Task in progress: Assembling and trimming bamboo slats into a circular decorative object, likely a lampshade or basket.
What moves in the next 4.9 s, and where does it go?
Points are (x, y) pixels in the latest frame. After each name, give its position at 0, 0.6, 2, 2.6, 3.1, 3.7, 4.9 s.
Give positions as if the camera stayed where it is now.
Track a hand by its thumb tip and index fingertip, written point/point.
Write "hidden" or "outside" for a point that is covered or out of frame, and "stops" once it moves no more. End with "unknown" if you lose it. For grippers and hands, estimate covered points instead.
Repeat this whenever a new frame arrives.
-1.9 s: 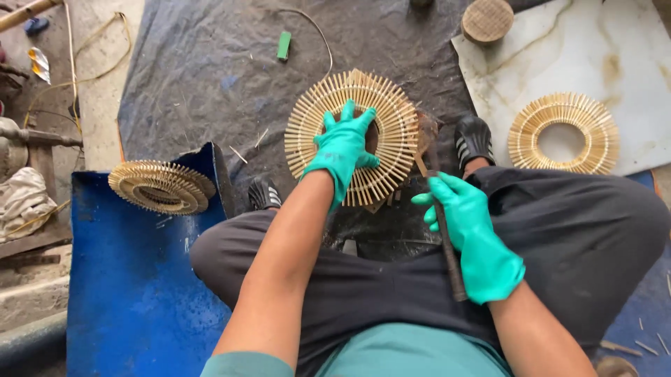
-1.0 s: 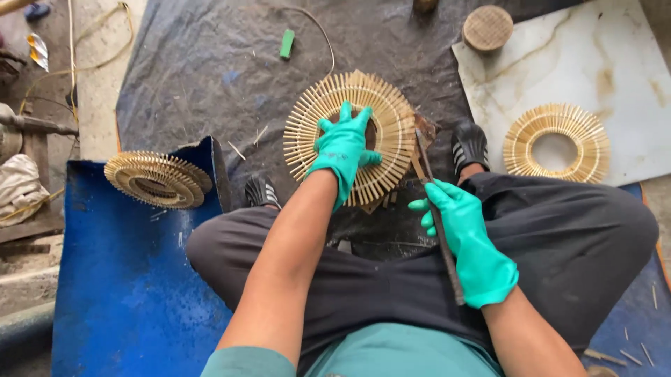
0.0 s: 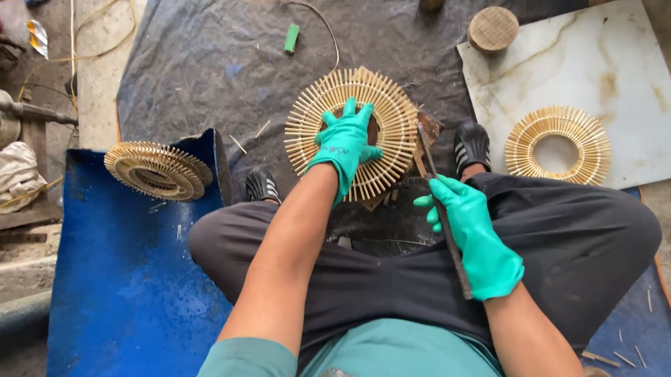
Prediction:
left hand: (378, 159)/(369, 106) (373, 165)/(373, 111) (373, 164)/(370, 110) (371, 160)/(369, 111) (371, 161)/(369, 111) (366, 166)/(366, 111) (358, 171)/(345, 108)

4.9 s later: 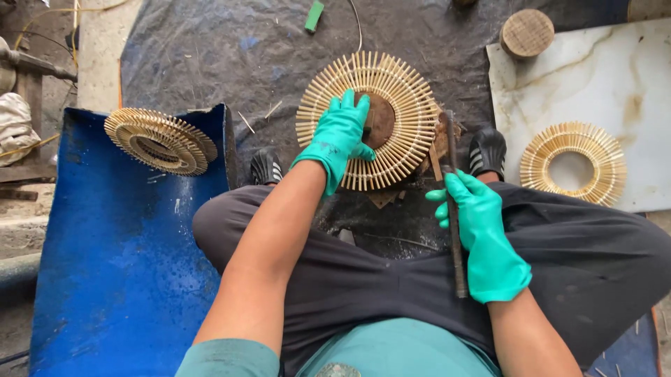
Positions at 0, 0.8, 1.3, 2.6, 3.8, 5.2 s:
left hand: (369, 163)/(363, 95) (375, 153)/(372, 96) (370, 154)/(375, 97) (373, 151)/(370, 90) (384, 147)/(383, 94) (380, 149)/(360, 92)

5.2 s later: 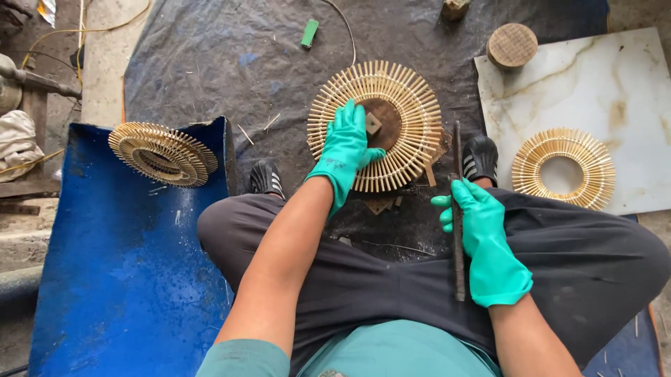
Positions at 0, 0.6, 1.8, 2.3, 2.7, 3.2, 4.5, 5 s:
left hand: (380, 157)/(360, 102) (385, 152)/(359, 104) (379, 158)/(366, 108) (382, 158)/(368, 107) (378, 162)/(371, 109) (387, 158)/(373, 109) (381, 158)/(354, 110) (385, 155)/(354, 108)

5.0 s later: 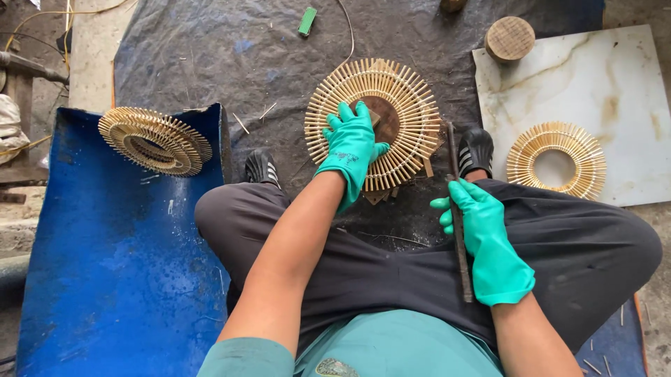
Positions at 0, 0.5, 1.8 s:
left hand: (386, 151)/(355, 102) (381, 156)/(359, 106) (353, 152)/(354, 118)
right hand: (453, 187)/(445, 184) (454, 183)/(447, 179) (454, 172)/(448, 166)

